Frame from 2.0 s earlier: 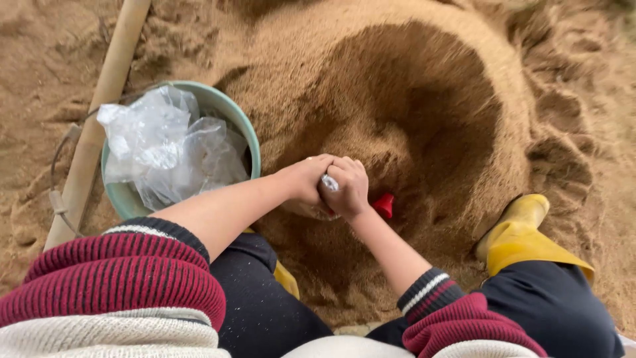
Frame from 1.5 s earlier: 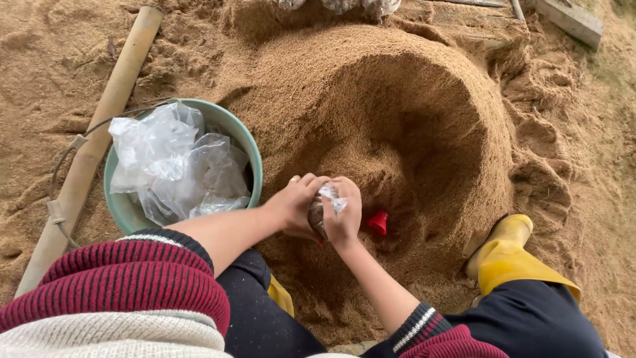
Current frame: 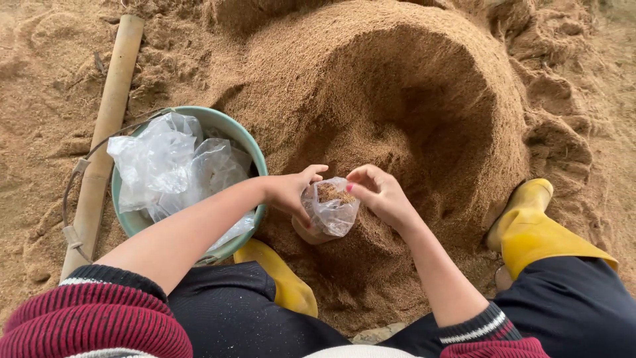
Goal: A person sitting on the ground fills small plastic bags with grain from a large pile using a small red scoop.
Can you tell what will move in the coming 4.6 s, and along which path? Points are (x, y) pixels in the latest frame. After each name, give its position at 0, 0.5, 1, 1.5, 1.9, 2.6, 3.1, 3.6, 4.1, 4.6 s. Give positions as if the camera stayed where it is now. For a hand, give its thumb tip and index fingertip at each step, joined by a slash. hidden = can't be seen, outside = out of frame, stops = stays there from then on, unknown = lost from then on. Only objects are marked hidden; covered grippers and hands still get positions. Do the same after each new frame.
clear plastic bag filled with grain: (325, 211) (328, 212) (328, 210) (324, 222) (337, 237) (342, 236) (353, 260) (415, 268) (477, 282) (580, 264)
left hand: (307, 230)/(326, 172) (338, 200)/(324, 177) (324, 189)/(331, 179) (310, 194)/(311, 192) (322, 216)/(323, 208) (316, 216)/(315, 213) (365, 244)/(374, 249) (421, 257)/(409, 216) (485, 253)/(494, 216) (459, 179)/(458, 151)
right hand: (348, 191)/(349, 181) (364, 205)/(363, 203) (350, 201)/(336, 199) (338, 242)/(333, 224) (357, 270)/(336, 258) (375, 254)/(370, 259) (363, 247)/(354, 249) (452, 237)/(449, 237) (497, 258)/(491, 255) outside

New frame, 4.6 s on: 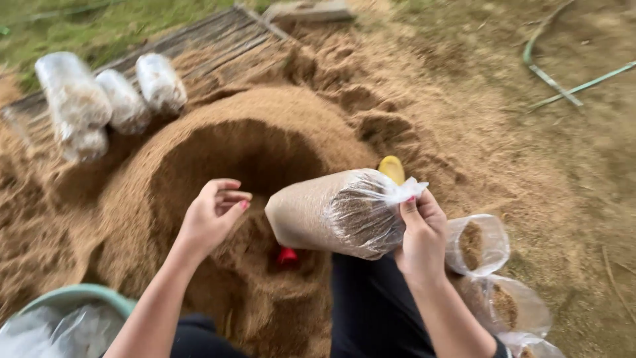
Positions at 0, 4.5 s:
clear plastic bag filled with grain: (340, 214) (599, 284)
left hand: (246, 206)/(239, 188) (198, 246)/(213, 232)
right hand: (409, 198)/(400, 203) (507, 275)/(505, 275)

